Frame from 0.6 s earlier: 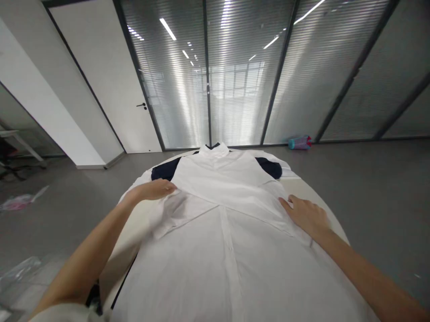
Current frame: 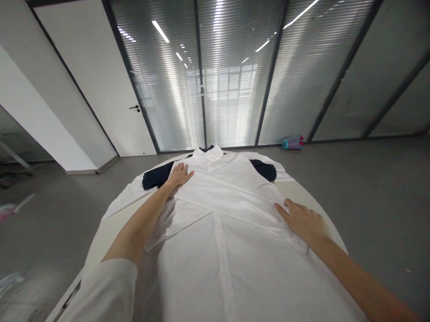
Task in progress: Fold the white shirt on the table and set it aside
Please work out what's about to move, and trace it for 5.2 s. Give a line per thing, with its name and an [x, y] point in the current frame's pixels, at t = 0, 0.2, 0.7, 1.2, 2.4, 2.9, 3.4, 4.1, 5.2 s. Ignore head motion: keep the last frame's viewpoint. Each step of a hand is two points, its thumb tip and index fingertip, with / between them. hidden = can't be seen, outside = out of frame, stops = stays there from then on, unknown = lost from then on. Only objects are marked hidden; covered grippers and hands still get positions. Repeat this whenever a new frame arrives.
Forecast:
left hand: [192, 173]/[186, 165] [192, 173]/[190, 169] [190, 187]/[190, 175] [212, 200]/[215, 187] [175, 203]/[178, 195] [198, 151]/[197, 150] [204, 151]/[202, 148] [199, 172]/[203, 168] [204, 175]/[206, 172]
right hand: [277, 205]/[286, 210] [273, 200]/[279, 198] [248, 217]/[248, 198] [248, 216]/[247, 198] [235, 209]/[231, 194] [235, 209]/[231, 195] [236, 208]/[232, 195] [218, 164]/[218, 156] [230, 166]/[228, 166]

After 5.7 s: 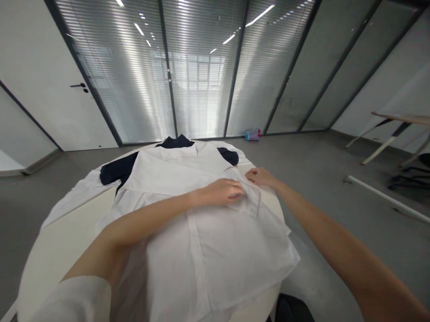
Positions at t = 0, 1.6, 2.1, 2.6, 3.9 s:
white shirt: [193, 224] [190, 220] [180, 226] [175, 228] [175, 229]
left hand: [241, 197]/[245, 197] [263, 256]/[265, 250] [223, 282]/[223, 277] [213, 296]/[204, 299] [162, 230]/[164, 231]
right hand: [247, 176]/[246, 179] [220, 158]/[226, 161] [189, 155]/[192, 152] unknown

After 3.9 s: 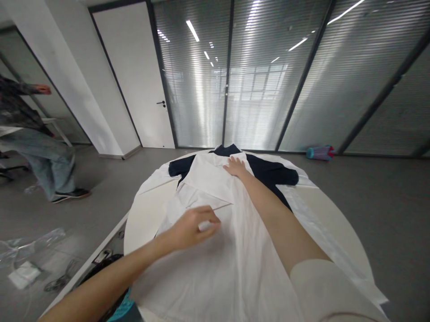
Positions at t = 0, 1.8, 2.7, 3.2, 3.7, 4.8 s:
white shirt: [216, 233] [225, 231] [233, 227] [238, 232] [239, 230] [236, 228]
left hand: [218, 226]/[218, 228] [198, 161]/[197, 162] [212, 160]/[212, 158] [226, 166]/[227, 164] [227, 166]/[229, 166] [237, 171]/[240, 170]
right hand: [224, 166]/[226, 160] [154, 280]/[155, 282] [232, 278]/[224, 279] [261, 296]/[244, 293] [254, 294]/[246, 297] unknown

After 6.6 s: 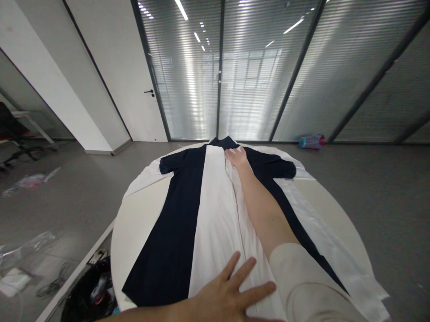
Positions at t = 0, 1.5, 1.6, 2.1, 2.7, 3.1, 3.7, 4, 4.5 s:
white shirt: [227, 219] [234, 221] [235, 221] [236, 229] [245, 241] [245, 243] [242, 238] [243, 235] [235, 200]
left hand: outside [234, 169]/[234, 162] [234, 169]/[232, 162] [232, 173]/[236, 173] [183, 292]/[234, 309] [184, 290]/[217, 292] [193, 287]/[218, 274] [194, 273]/[218, 270] [208, 210]/[204, 218]
right hand: [240, 146]/[231, 145] [256, 253]/[244, 245] [258, 250]/[247, 244] [267, 242]/[260, 243] [320, 320]/[292, 312] [327, 308]/[308, 308] [298, 278]/[276, 267] [298, 268]/[278, 264] [271, 219]/[271, 221]

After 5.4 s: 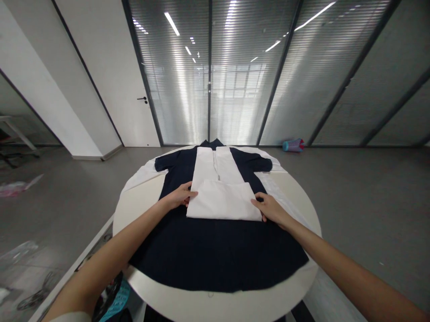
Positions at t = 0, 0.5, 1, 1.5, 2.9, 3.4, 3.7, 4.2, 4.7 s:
left hand: [201, 194]/[200, 185] [200, 189]/[196, 186] [194, 209]/[190, 192] [194, 209]/[190, 196] [219, 202]/[218, 186] [220, 184]/[221, 172] [216, 171]/[219, 168] [218, 151]/[217, 151] [220, 152]/[216, 149]
right hand: [251, 200]/[252, 203] [251, 200]/[252, 202] [251, 200]/[251, 200] [252, 200]/[251, 195] [230, 200]/[229, 187] stops

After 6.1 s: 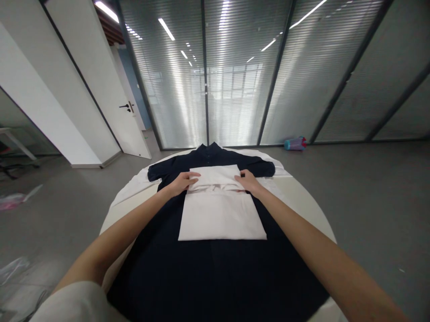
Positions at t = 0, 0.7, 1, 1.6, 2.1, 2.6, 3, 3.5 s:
left hand: [201, 179]/[200, 175] [192, 186]/[189, 182] [182, 224]/[185, 211] [182, 232]/[187, 208] [186, 239]/[191, 214] [203, 192]/[209, 181] [204, 188]/[208, 184] [210, 191]/[210, 188]
right hand: [234, 175]/[235, 173] [239, 181]/[245, 179] [249, 211]/[260, 221] [258, 215]/[257, 215] [257, 226]/[256, 212] [232, 189]/[224, 177] [226, 188]/[225, 186] [226, 191]/[224, 187]

